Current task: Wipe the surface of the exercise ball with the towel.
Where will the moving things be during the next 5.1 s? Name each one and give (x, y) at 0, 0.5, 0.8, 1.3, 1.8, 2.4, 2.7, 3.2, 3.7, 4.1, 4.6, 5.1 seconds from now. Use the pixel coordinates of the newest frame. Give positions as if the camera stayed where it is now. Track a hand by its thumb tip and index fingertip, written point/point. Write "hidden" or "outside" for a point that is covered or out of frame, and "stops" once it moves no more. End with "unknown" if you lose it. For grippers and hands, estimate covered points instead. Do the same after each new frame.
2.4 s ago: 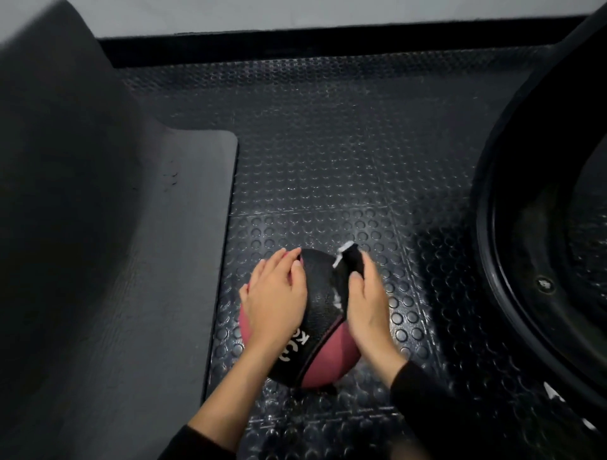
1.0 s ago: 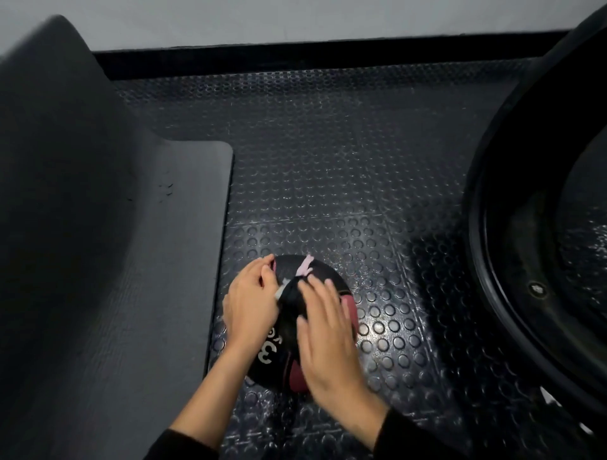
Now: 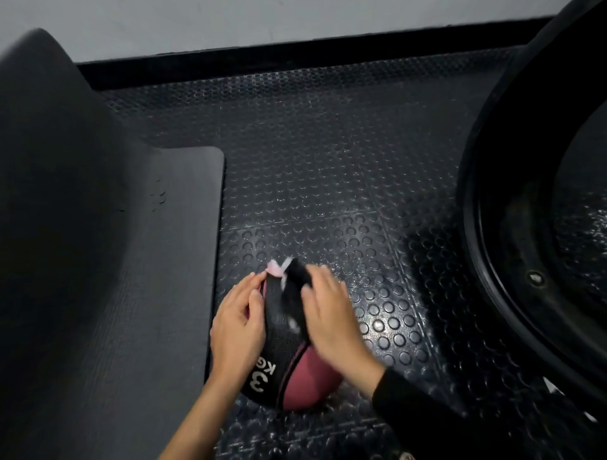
pink and black exercise ball: (280, 341) (290, 340) (288, 352) (287, 352) (287, 353) (288, 350) (286, 351) (288, 348) (288, 348) (288, 351) (310, 341) (303, 347)
small black towel with white trim: (296, 289) (299, 282) (300, 319) (298, 326) (297, 320) (315, 280) (308, 317) (308, 282) (309, 280) (341, 300) (351, 311) (317, 286)
left hand: (254, 288)/(266, 269) (263, 291)/(275, 271) (277, 293)/(287, 273) (275, 296)/(288, 275) (274, 297)/(287, 277) (273, 295)/(286, 275) (272, 295)/(286, 277) (273, 293)/(286, 274) (271, 291)/(284, 273) (268, 295)/(281, 277) (258, 299)/(271, 277) (284, 298)/(292, 275)
right hand: (307, 282)/(299, 270) (302, 273)/(298, 266) (305, 324)/(299, 296) (304, 331)/(297, 299) (303, 315)/(298, 288) (321, 271)/(314, 278) (316, 310)/(308, 290) (316, 270)/(309, 273) (317, 270)/(312, 274) (342, 290)/(329, 299) (357, 293)/(348, 293) (328, 273)/(320, 270)

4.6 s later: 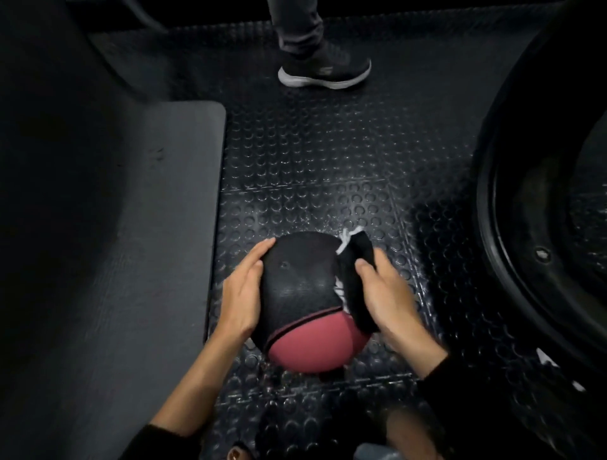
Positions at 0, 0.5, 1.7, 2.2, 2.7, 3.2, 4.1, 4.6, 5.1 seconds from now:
pink and black exercise ball: (311, 303) (304, 308) (295, 309) (291, 306) (291, 303) (292, 312) (318, 307) (315, 309) (309, 309)
small black towel with white trim: (355, 275) (321, 249) (289, 269) (321, 249) (315, 237) (354, 283) (299, 261) (292, 276) (309, 277)
left hand: (259, 258)/(274, 237) (287, 258)/(295, 236) (261, 254)/(276, 236) (258, 251)/(273, 236) (257, 245)/(273, 230) (254, 257)/(241, 240) (283, 266)/(274, 232) (276, 266)/(277, 233) (267, 267)/(269, 238)
right hand: (362, 257)/(353, 257) (333, 236)/(325, 233) (300, 258)/(291, 240) (330, 239)/(320, 244) (327, 234)/(318, 235) (350, 267)/(346, 279) (310, 252)/(300, 243) (299, 277)/(285, 261) (323, 266)/(311, 253)

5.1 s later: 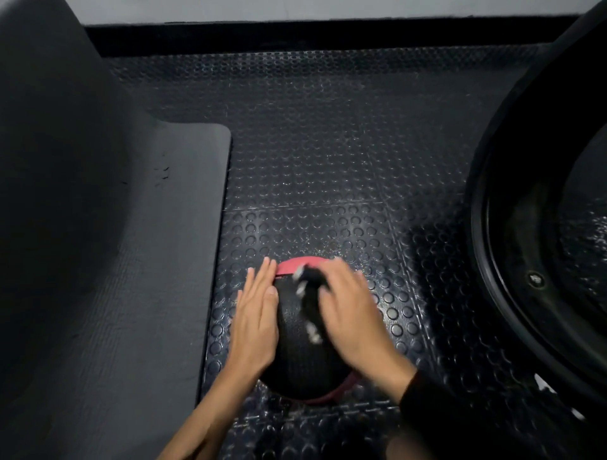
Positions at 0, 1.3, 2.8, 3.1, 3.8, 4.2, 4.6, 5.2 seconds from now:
pink and black exercise ball: (311, 330) (332, 343) (323, 335) (324, 332) (322, 346) (327, 325) (299, 341) (298, 330)
small black towel with white trim: (311, 299) (289, 290) (283, 282) (355, 266) (380, 308) (362, 279) (307, 286) (334, 272)
left hand: (270, 288)/(273, 259) (290, 314)/(280, 285) (274, 294)/(276, 273) (272, 288)/(274, 263) (273, 293)/(268, 280) (273, 275)/(280, 264) (282, 278)/(295, 264) (271, 265)/(281, 252)
right hand: (325, 287)/(314, 274) (284, 283)/(292, 289) (280, 264)/(289, 272) (351, 250)/(343, 271) (358, 281)/(349, 300) (364, 255)/(359, 271) (315, 271)/(308, 265) (329, 253)/(321, 261)

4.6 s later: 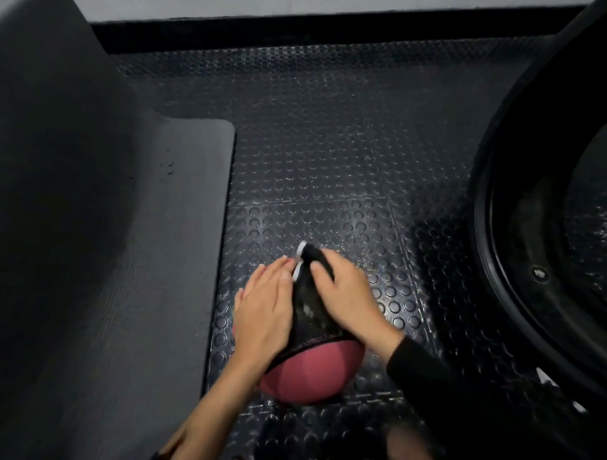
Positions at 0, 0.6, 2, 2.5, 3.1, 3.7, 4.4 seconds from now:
pink and black exercise ball: (301, 331) (301, 321) (303, 323) (314, 326) (315, 328) (317, 325) (315, 323)
small black towel with white trim: (309, 278) (336, 265) (293, 266) (365, 276) (284, 335) (347, 258) (381, 310)
left hand: (284, 270)/(297, 256) (274, 258)/(283, 245) (277, 266)/(280, 250) (314, 260)/(313, 241) (270, 240)/(304, 255) (295, 258)/(285, 228) (289, 257)/(292, 246)
right hand: (317, 263)/(310, 257) (331, 246)/(323, 254) (293, 245)/(288, 247) (363, 261)/(350, 268) (289, 332)/(280, 301) (345, 243)/(336, 255) (377, 287)/(360, 294)

